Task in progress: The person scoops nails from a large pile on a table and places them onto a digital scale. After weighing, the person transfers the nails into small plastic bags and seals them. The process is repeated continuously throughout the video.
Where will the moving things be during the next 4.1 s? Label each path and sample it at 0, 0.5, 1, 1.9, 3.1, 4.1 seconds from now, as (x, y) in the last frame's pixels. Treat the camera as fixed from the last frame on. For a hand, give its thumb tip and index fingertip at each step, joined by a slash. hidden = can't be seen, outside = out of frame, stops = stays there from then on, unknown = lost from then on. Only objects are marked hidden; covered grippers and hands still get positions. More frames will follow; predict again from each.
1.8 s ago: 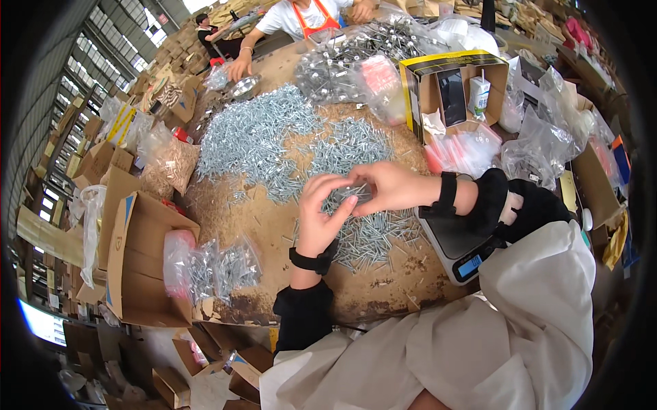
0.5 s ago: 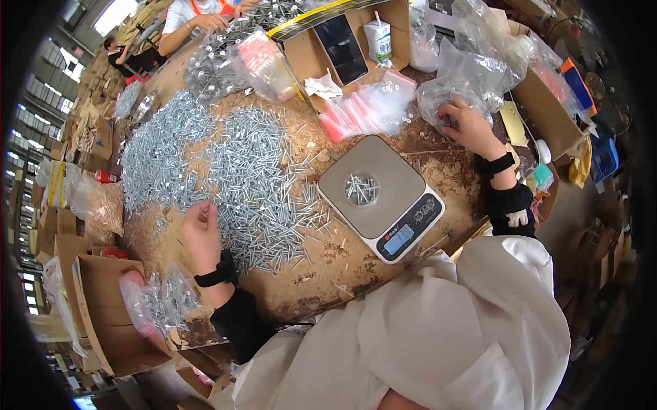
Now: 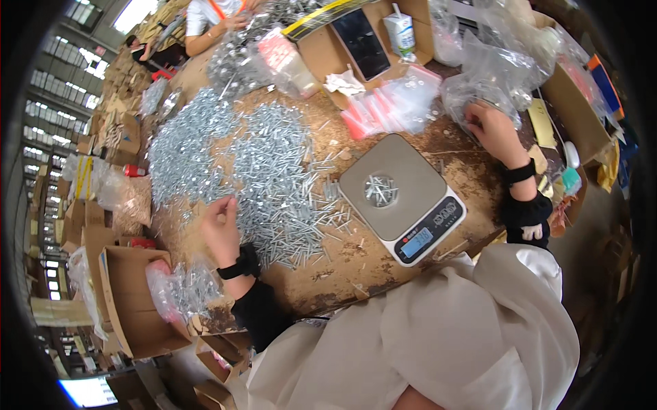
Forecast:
small flat metal brackets: hidden hidden hidden (433, 120) (377, 188) (377, 188)
left hand: (233, 201)/(229, 197) (297, 193)/(293, 186) (359, 185)/(356, 178) (295, 183)/(292, 179) (277, 181)/(272, 180) (274, 184)/(270, 182)
right hand: (472, 125)/(473, 118) (472, 128)/(474, 121) (471, 129)/(474, 122) (435, 138)/(422, 109) (441, 111)/(442, 107) (427, 120)/(419, 105)

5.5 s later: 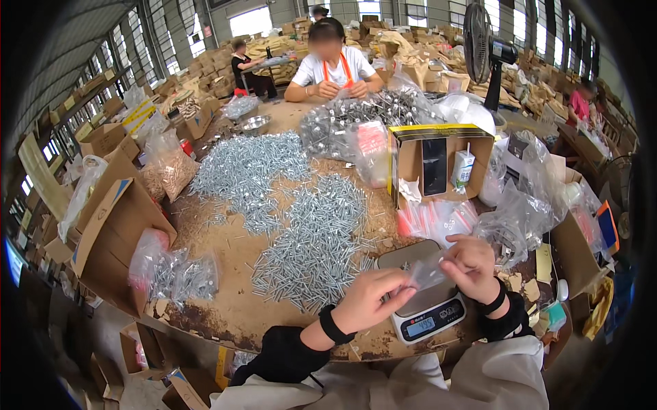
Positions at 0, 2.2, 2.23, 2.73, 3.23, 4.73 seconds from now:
small clear plastic cup: (409, 274) (409, 274) (409, 274) (409, 274) (412, 277) (431, 285)
small clear zip bag: (428, 272) (408, 313) (406, 313) (389, 275) (381, 267) (409, 298)
small batch of silver nails: (410, 273) (410, 273) (410, 273) (410, 273) (411, 277) (414, 295)
left hand: (410, 291)/(412, 286) (419, 333)/(429, 286) (419, 338)/(429, 286) (402, 285)/(400, 262) (388, 276)/(389, 252) (429, 316)/(435, 277)
right hand: (439, 262)/(464, 270) (416, 329)/(420, 316) (416, 328)/(417, 315) (436, 285)/(429, 244) (419, 292)/(413, 263) (427, 301)/(418, 254)

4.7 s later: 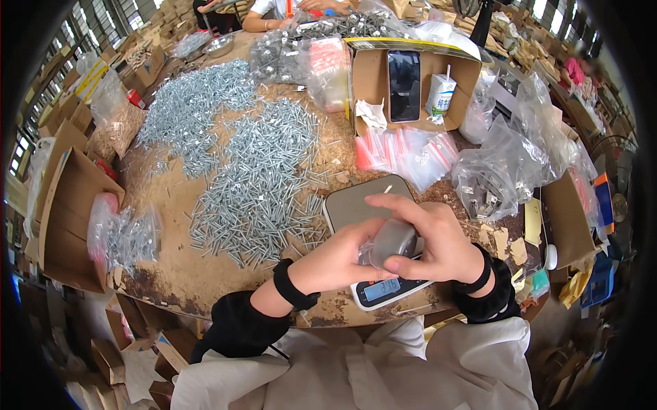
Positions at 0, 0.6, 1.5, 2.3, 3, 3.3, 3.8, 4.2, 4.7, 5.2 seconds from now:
small clear plastic cup: (393, 242) (399, 198) (392, 228) stops
small clear zip bag: (368, 253) (374, 252) (376, 262) (362, 250) (363, 274) (372, 268) (385, 259) (389, 265) (386, 267) (386, 277)
small batch of silver nails: (372, 252) (374, 254) (375, 263) (361, 253) (368, 266) (370, 270) (375, 269) (378, 268) (382, 267) (388, 281)
left hand: (392, 279)/(401, 228) (392, 276)/(399, 246) (394, 283)/(394, 263) (386, 264)/(390, 221) (386, 292)/(401, 235) (392, 285)/(396, 222) (384, 270)/(383, 252) (385, 283)/(382, 260) (387, 277)/(384, 254) (380, 281)/(377, 271)
right hand: (388, 263)/(377, 197) (412, 215)/(395, 179) (396, 203)/(385, 202) (409, 264)/(378, 255) (383, 294)/(376, 269) (386, 283)/(398, 273) (388, 273)/(398, 263) (384, 284)/(393, 273) (391, 281)/(398, 273) (392, 275)/(396, 268)

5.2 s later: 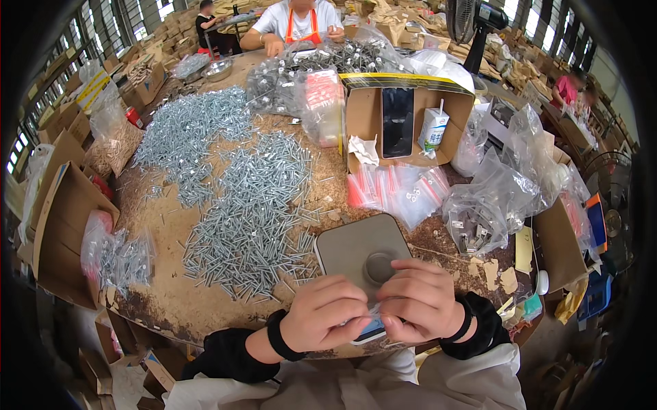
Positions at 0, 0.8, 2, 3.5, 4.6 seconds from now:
small clear zip bag: (374, 316) (386, 333) hidden hidden hidden
small batch of silver nails: (377, 319) (388, 338) hidden hidden hidden
left hand: (369, 318)/(365, 310) (378, 328)/(377, 323) (269, 244)/(258, 221) (362, 256)/(365, 246) (255, 193)/(252, 175)
right hand: (380, 314)/(384, 307) (381, 325)/(388, 322) (389, 261)/(396, 262) (372, 289)/(376, 249) (469, 219)/(469, 206)

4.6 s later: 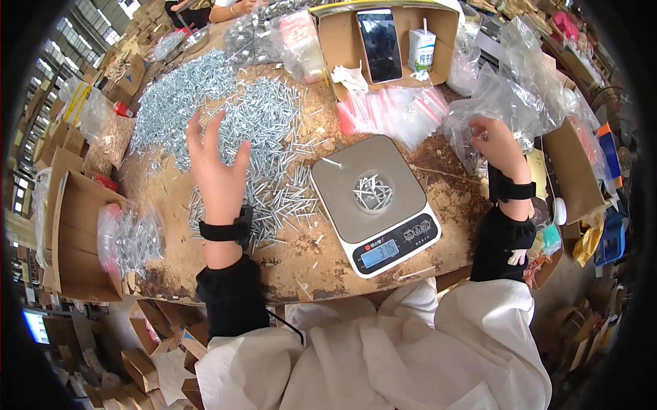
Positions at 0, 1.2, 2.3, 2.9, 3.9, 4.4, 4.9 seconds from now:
small clear zip bag: hidden hidden hidden hidden hidden (418, 129) (360, 160)
left hand: (242, 137)/(235, 120) (331, 165)/(329, 158) (243, 137)/(242, 134) (233, 138)/(232, 135) (310, 222)/(296, 202) (283, 131)/(269, 123) (355, 188)/(352, 172)
right hand: (474, 139)/(472, 126) (467, 164)/(461, 145) (467, 148)/(463, 140) (405, 165)/(401, 149) (410, 163)/(406, 136) (412, 151)/(415, 134) (466, 234)/(389, 165)

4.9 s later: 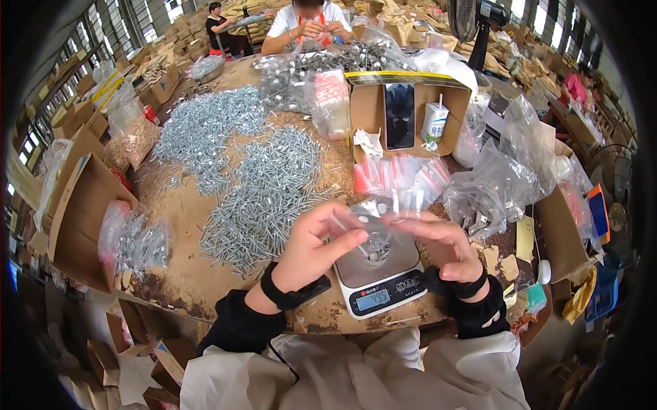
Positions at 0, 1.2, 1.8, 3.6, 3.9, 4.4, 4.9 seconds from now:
small clear plastic cup: (376, 247) (376, 247) (376, 247) (330, 297) (374, 257) (374, 242) (374, 242)
small clear zip bag: (370, 217) (397, 296) (350, 338) (317, 302) (327, 302) (317, 305) (330, 288)
small batch of silver nails: (376, 248) (376, 248) (376, 248) (312, 296) (324, 302) (315, 304) hidden
left hand: (362, 240)/(361, 226) (396, 281)/(394, 284) (359, 319)/(359, 315) (338, 326)/(353, 288) (344, 322)/(354, 296) (334, 329)/(346, 256) (325, 293)/(330, 285)
right hand: (447, 284)/(392, 224) (408, 274)/(406, 268) (358, 362)/(371, 352) (321, 313)/(302, 250) (360, 273)/(365, 222) (334, 315)/(334, 306) (340, 295)/(348, 291)

